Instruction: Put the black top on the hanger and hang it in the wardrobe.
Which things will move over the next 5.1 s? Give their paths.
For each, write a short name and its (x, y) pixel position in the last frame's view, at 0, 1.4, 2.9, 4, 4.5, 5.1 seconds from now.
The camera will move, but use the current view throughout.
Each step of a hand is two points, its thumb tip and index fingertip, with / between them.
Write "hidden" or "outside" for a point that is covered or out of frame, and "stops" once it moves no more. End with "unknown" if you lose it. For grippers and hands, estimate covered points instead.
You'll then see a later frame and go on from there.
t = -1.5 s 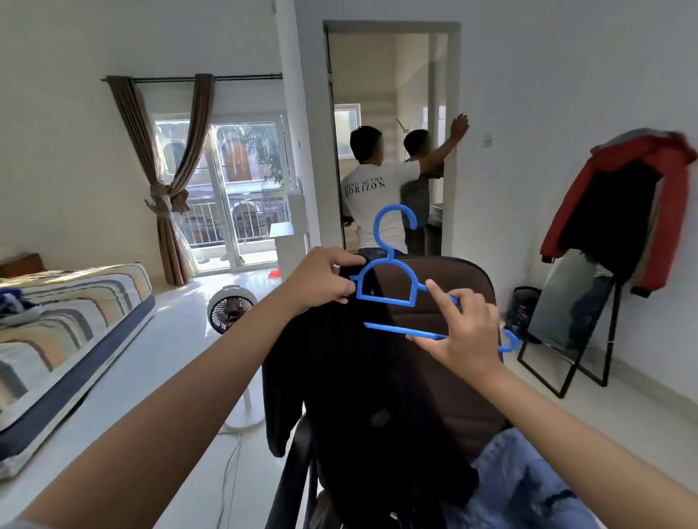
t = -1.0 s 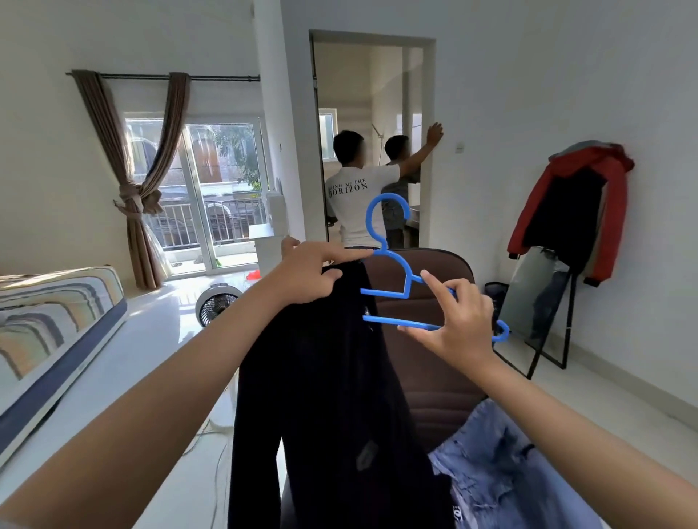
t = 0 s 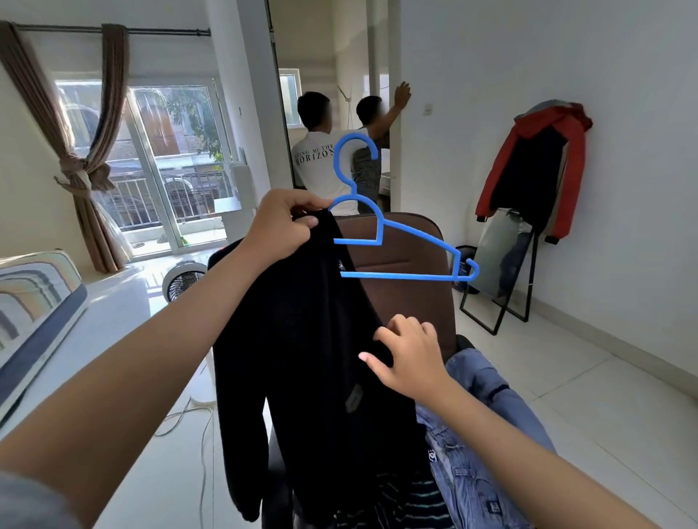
black long-sleeved top: (316, 365) (380, 402) (545, 467) hidden hidden hidden
blue plastic hanger: (358, 221) (373, 236) (525, 205) hidden hidden hidden
left hand: (306, 221)/(328, 201) (315, 242)/(341, 219) (386, 255)/(401, 217) unknown
right hand: (365, 352)/(382, 342) (443, 242)/(438, 223) (685, 218)/outside unknown

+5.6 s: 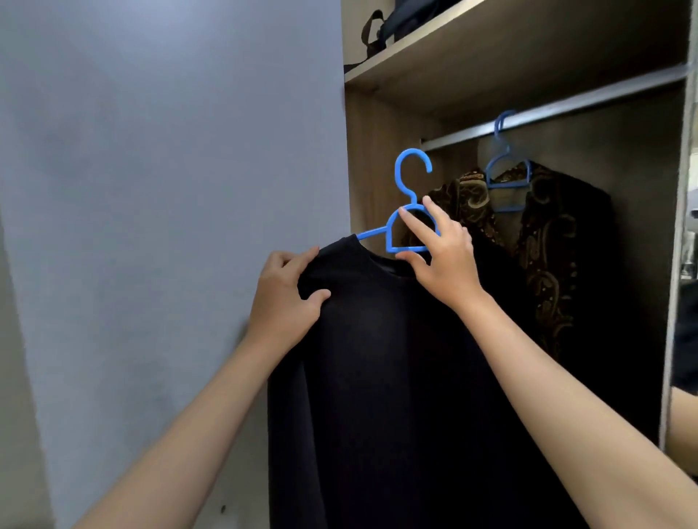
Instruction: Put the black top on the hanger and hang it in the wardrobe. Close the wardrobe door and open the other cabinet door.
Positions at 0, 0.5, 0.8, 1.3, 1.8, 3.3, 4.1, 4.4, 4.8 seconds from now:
black long-sleeved top: (398, 398) (433, 315) (452, 300) (485, 268) (484, 277) (440, 380) stops
blue plastic hanger: (410, 229) (464, 199) (499, 172) (549, 141) (570, 160) hidden hidden (208, 223) hidden
white wardrobe door: (180, 240) (180, 240) (180, 240) (180, 240) (180, 240) (215, 415) (109, 390) (76, 496) (181, 523)
left hand: (326, 289)/(317, 243) (386, 240)/(379, 204) (411, 221)/(400, 188) (452, 190)/(439, 158) (471, 202)/(463, 172) outside outside outside outside
right hand: (401, 252)/(404, 209) (451, 216)/(458, 180) (479, 193)/(484, 154) (522, 163)/(525, 124) (541, 179)/(546, 142) outside/(152, 502) (53, 458)/(57, 412) (105, 506)/(112, 453) outside/(361, 496)

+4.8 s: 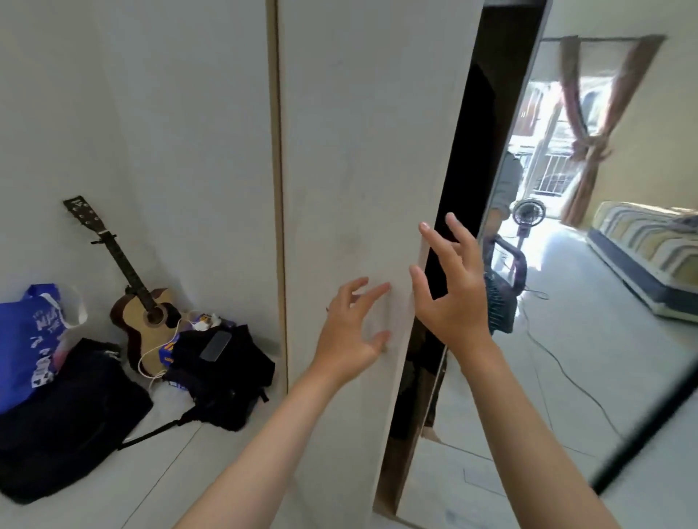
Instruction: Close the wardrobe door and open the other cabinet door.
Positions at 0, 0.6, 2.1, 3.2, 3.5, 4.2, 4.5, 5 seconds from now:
white wardrobe door: (360, 240) (393, 185) (483, 308) hidden hidden hidden hidden hidden
white cabinet door with metal handle: (665, 480) (665, 480) (665, 480) outside outside outside outside outside
left hand: (395, 330)/(391, 283) (443, 278)/(446, 237) outside outside outside outside outside outside
right hand: (415, 264)/(428, 222) (478, 229)/(501, 179) outside outside outside unknown

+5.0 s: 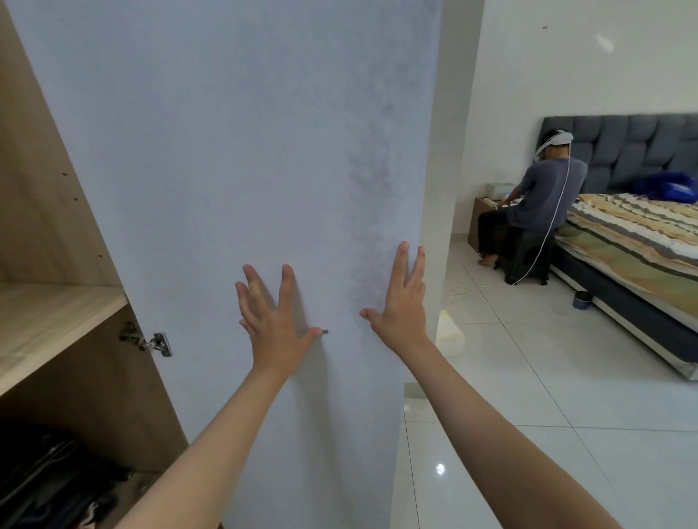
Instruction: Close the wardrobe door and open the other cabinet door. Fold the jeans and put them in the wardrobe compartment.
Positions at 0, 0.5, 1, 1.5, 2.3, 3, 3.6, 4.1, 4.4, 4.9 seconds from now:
white cabinet door with metal handle: (267, 240) outside stops
left hand: (324, 329)/(282, 267) (299, 363)/(269, 317) outside unknown
right hand: (360, 309)/(406, 243) (356, 335)/(395, 286) outside unknown

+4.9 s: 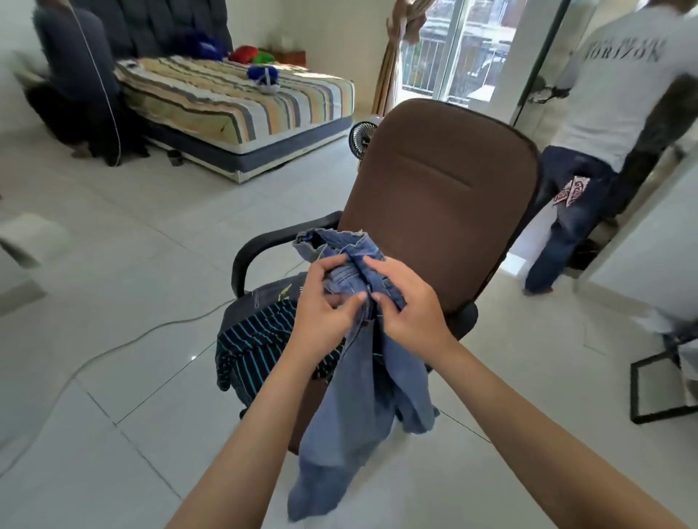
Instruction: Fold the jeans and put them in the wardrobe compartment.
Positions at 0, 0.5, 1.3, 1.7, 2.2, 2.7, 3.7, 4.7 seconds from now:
blue jeans: (360, 365) (345, 414) (316, 336) (178, 330) outside outside outside outside
left hand: (361, 293)/(349, 259) (323, 257)/(284, 227) (213, 203)/(213, 183) (114, 309)/(120, 262) outside outside outside outside
right hand: (378, 292)/(368, 257) (329, 279)/(336, 233) (281, 166)/(268, 127) (167, 102)/(115, 31) (84, 123)/(49, 58) outside/(25, 136) outside outside

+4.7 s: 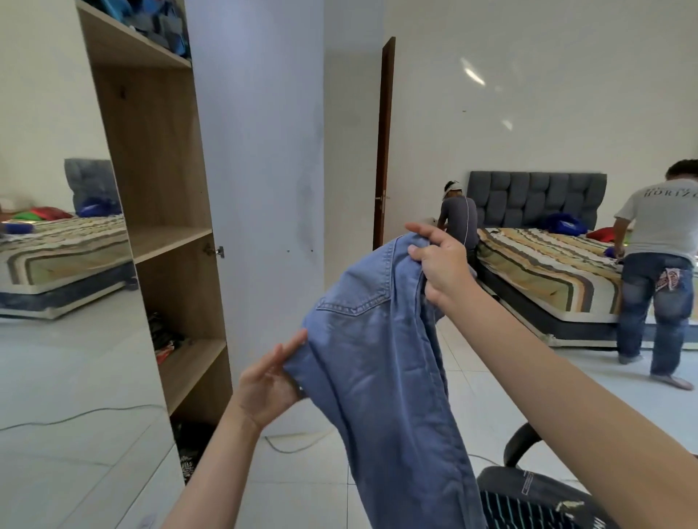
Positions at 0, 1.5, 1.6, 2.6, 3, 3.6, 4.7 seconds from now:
blue jeans: (387, 371) (322, 357) (321, 360) (369, 375) (387, 386) (349, 355) (398, 377)
left hand: (294, 339)/(317, 331) (287, 277)/(284, 240) (291, 282)/(288, 244) (277, 322)/(273, 288) (349, 341)/(333, 299) (334, 255)/(340, 227) (339, 309)/(341, 282)
right hand: (409, 252)/(404, 226) (340, 381)/(411, 322) (340, 383)/(376, 331) (409, 279)/(405, 259) (419, 295)/(436, 261) (419, 321)/(448, 282) (414, 264)/(424, 234)

